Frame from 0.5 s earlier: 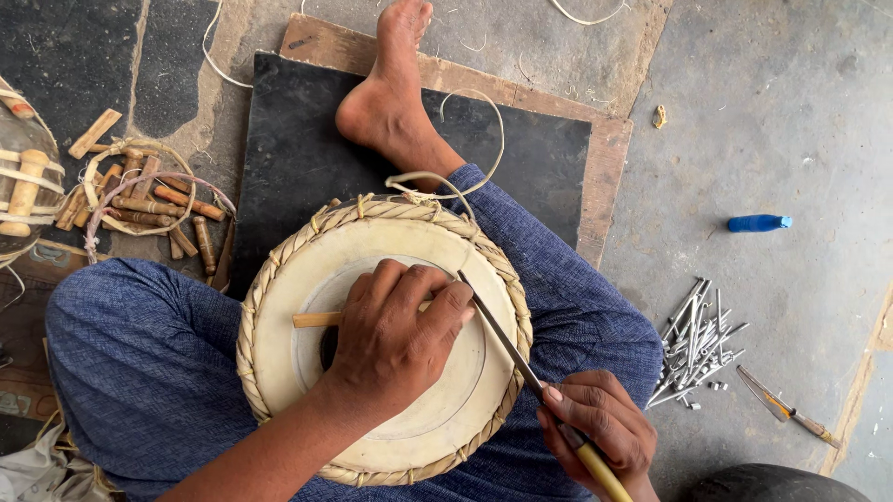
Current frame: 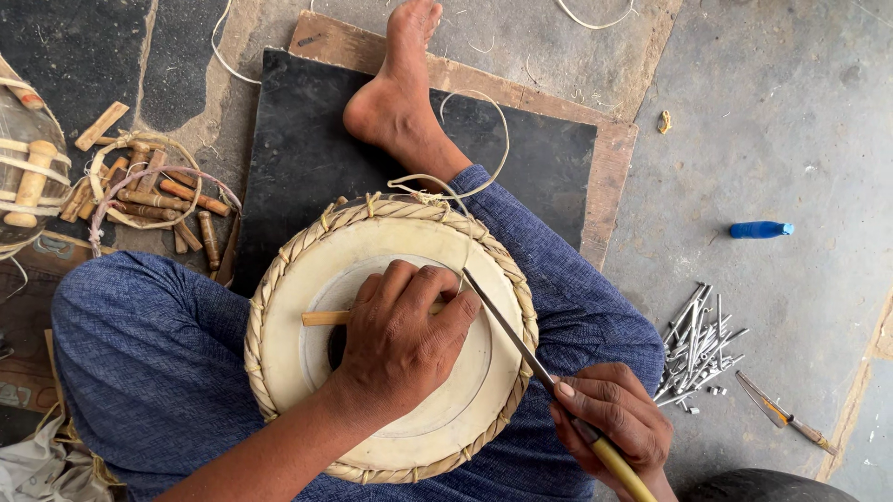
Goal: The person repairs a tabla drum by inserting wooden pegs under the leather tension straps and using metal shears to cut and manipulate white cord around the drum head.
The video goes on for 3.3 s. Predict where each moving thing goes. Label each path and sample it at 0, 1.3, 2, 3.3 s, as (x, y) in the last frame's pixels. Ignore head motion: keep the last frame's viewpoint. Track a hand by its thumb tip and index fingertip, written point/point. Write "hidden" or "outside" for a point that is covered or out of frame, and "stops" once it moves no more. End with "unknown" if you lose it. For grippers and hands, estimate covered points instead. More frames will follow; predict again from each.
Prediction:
long knife with yellowish handle: (554, 389) (533, 417) (533, 429) (507, 448)
flat wooden stick: (326, 318) (333, 302) (335, 296) (341, 281)
left hand: (462, 317)/(470, 301) (459, 319)/(470, 320) stops
right hand: (552, 397)/(562, 383) (529, 434)/(543, 430) (529, 440)/(546, 434) (502, 454)/(516, 452)

